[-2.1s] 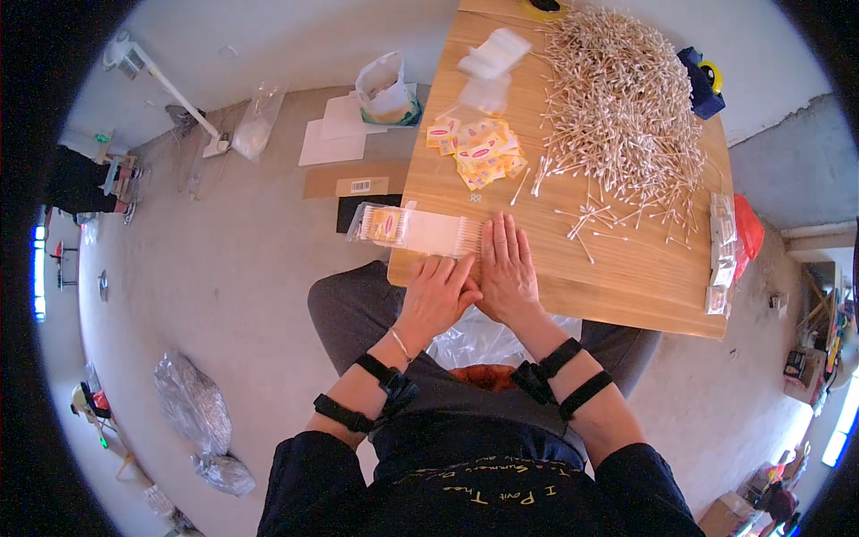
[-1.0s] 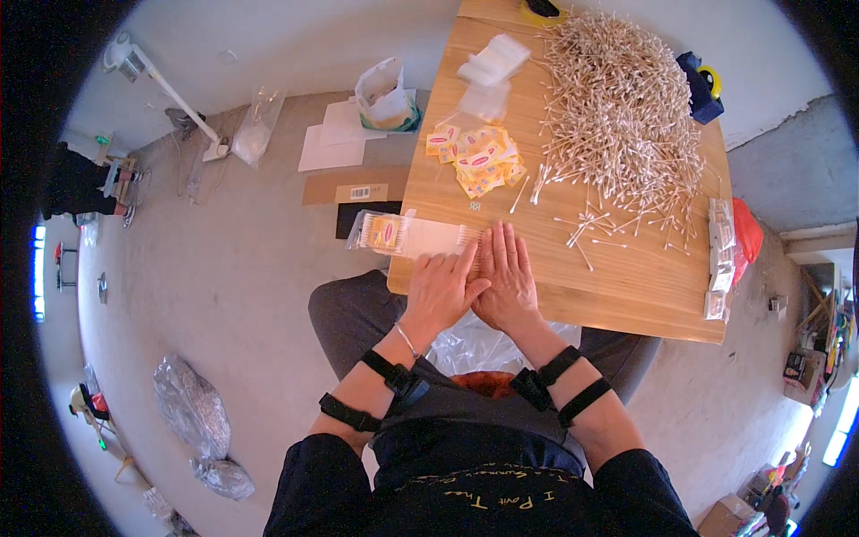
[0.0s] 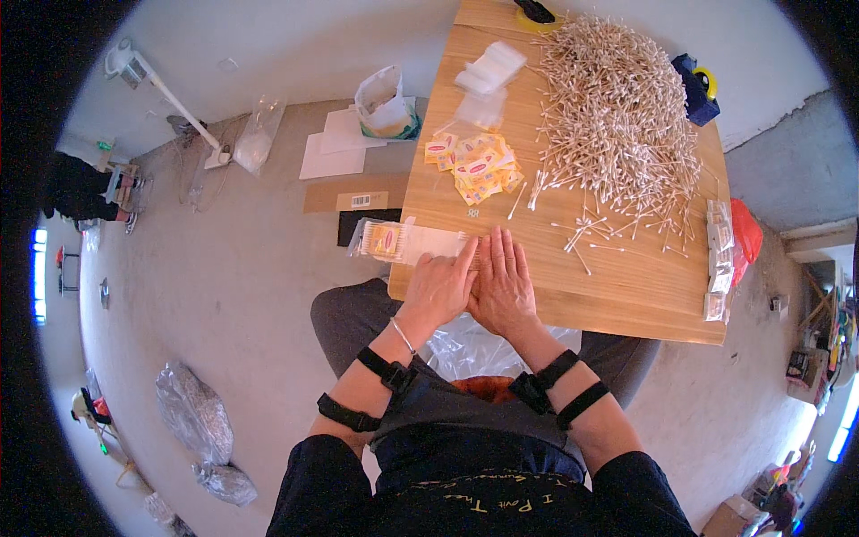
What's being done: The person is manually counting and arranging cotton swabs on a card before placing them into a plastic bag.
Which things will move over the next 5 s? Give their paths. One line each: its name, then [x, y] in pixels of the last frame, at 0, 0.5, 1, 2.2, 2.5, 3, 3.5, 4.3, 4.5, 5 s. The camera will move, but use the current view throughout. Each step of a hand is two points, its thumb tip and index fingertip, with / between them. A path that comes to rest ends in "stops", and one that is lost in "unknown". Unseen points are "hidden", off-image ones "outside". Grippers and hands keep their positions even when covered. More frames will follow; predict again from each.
white card: [432, 243] [432, 243] [432, 243] [432, 243] [432, 243] [432, 243] [455, 231] [436, 244] stops
row of cotton swabs: [475, 250] [475, 252] [474, 254] [461, 255] [456, 257] [450, 255] [421, 249] [421, 247] [421, 247] [407, 245]
left hand: [476, 274]/[469, 240] [472, 269]/[470, 239] [467, 269]/[463, 237] [442, 238]/[452, 216] [437, 238]/[452, 219] [384, 231]/[383, 205] [372, 220]/[377, 207] [364, 225]/[375, 207] [353, 221]/[370, 202] [368, 221]/[385, 204]

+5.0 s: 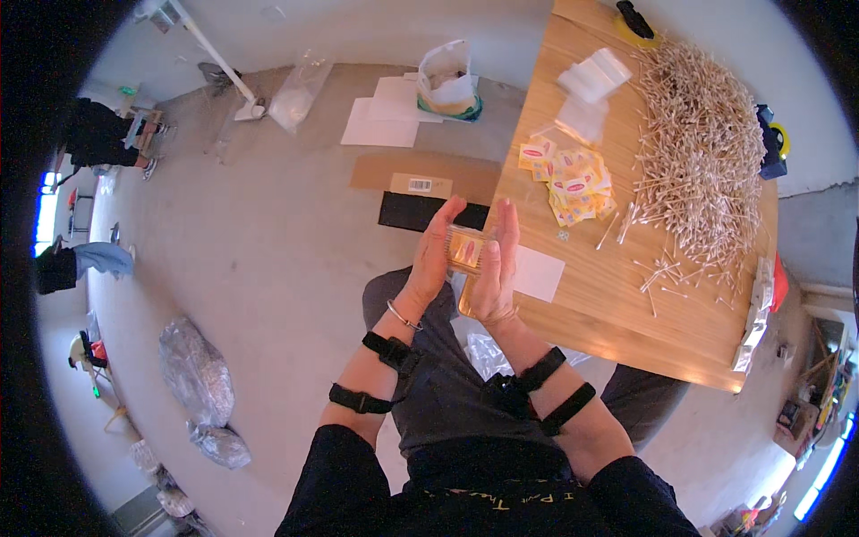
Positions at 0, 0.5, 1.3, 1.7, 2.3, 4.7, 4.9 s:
clear plastic swab bag with yellow label: [466, 250] [462, 251] [463, 251] [457, 244] [443, 242] [453, 245] [453, 245]
left hand: [441, 220]/[456, 200] [443, 220]/[456, 199] [478, 229]/[464, 237] [442, 248]/[447, 256] [470, 245]/[465, 237] [553, 290]/[565, 256] [561, 293]/[568, 262]

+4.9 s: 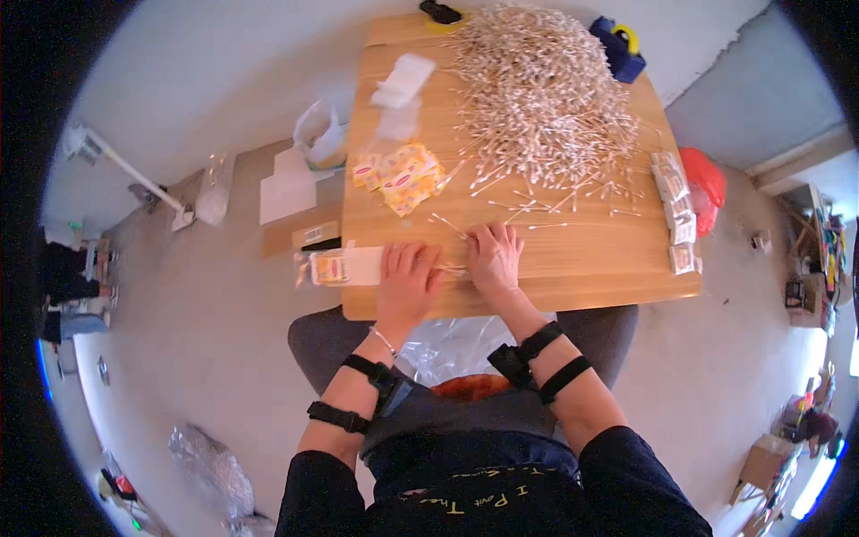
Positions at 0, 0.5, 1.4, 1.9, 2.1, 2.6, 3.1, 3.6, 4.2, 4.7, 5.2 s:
row of cotton swabs: [451, 268] [433, 259] [437, 258] [436, 261] [436, 263] [432, 264] [442, 264] [440, 262] [439, 261] [445, 264] [437, 263]
left hand: [439, 274]/[431, 244] [438, 275]/[409, 234] [402, 271]/[387, 233] [404, 271]/[391, 233] [405, 271]/[392, 234] [406, 270]/[394, 233] [406, 270]/[395, 234] [407, 270]/[395, 234] [408, 269]/[396, 234] [421, 264]/[404, 235] [420, 261]/[406, 234]
right hand: [471, 239]/[472, 234] [452, 251]/[446, 240] [446, 275]/[445, 253] [450, 281]/[448, 271] [455, 275]/[453, 263] [448, 276]/[441, 256] [462, 248]/[465, 243] [465, 261]/[466, 254] [464, 266]/[461, 259] [488, 260]/[487, 252] [459, 250]/[456, 241]

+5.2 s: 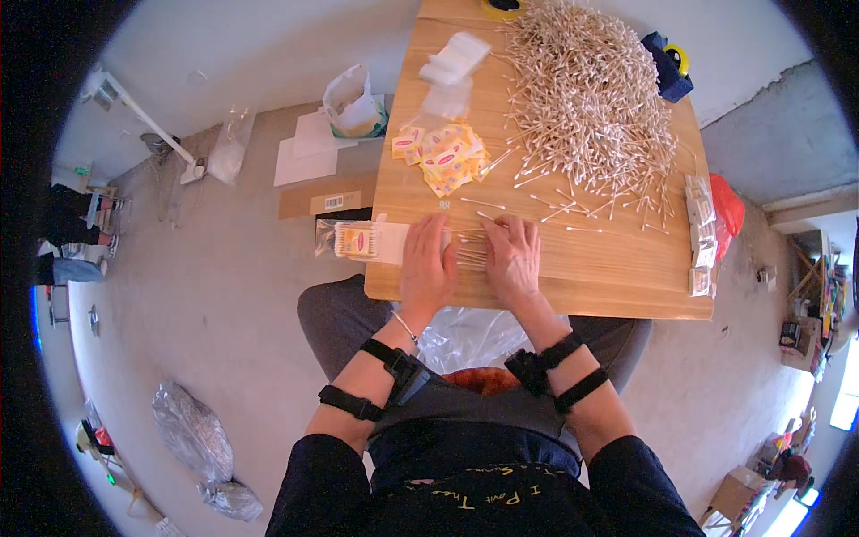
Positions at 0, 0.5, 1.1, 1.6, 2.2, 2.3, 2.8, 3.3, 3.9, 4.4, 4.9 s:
row of cotton swabs: [471, 250] [474, 251] [469, 249] [474, 255] [480, 254] [475, 252] [458, 247] [455, 243] [449, 246] [443, 248] [458, 250]
left hand: [454, 246]/[444, 216] [452, 246]/[448, 218] [442, 245]/[429, 212] [444, 248]/[434, 214] [447, 237]/[437, 207] [449, 239]/[442, 209] [428, 238]/[435, 211] [407, 230]/[416, 203] [413, 234]/[419, 206] [417, 237]/[422, 208] [423, 238]/[434, 213]
right hand: [495, 240]/[492, 230] [497, 237]/[497, 229] [492, 238]/[492, 227] [494, 219]/[493, 207] [521, 232]/[514, 215] [510, 231]/[503, 213] [484, 229]/[479, 209] [450, 265]/[470, 213] unknown

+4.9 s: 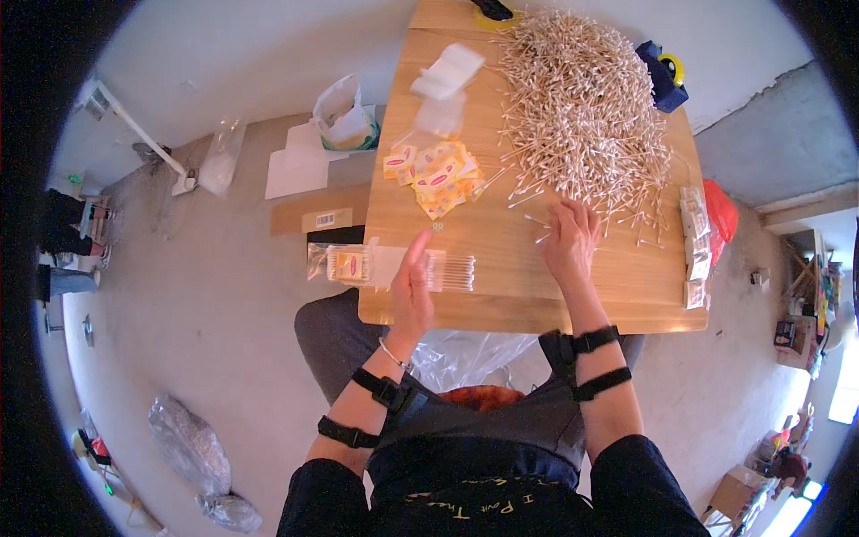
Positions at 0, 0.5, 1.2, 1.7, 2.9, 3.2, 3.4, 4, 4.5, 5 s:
single cotton swab: hidden hidden hidden hidden hidden hidden hidden hidden [454, 250] [507, 325]
left hand: [415, 263]/[426, 234] [417, 261]/[420, 236] [415, 259]/[417, 233] [416, 258]/[416, 231] [406, 262]/[410, 231] [404, 260]/[410, 229] [405, 262]/[409, 230] [375, 257]/[395, 231] [445, 260]/[449, 240] [512, 334]/[518, 315]
right hand: [551, 223]/[551, 205] [498, 237]/[499, 231] [466, 231]/[468, 226] [464, 231]/[466, 226] [456, 253]/[452, 230] [462, 256]/[459, 238] [467, 253]/[464, 245] [454, 248]/[456, 246] [464, 269]/[464, 268] [505, 354]/[502, 345]

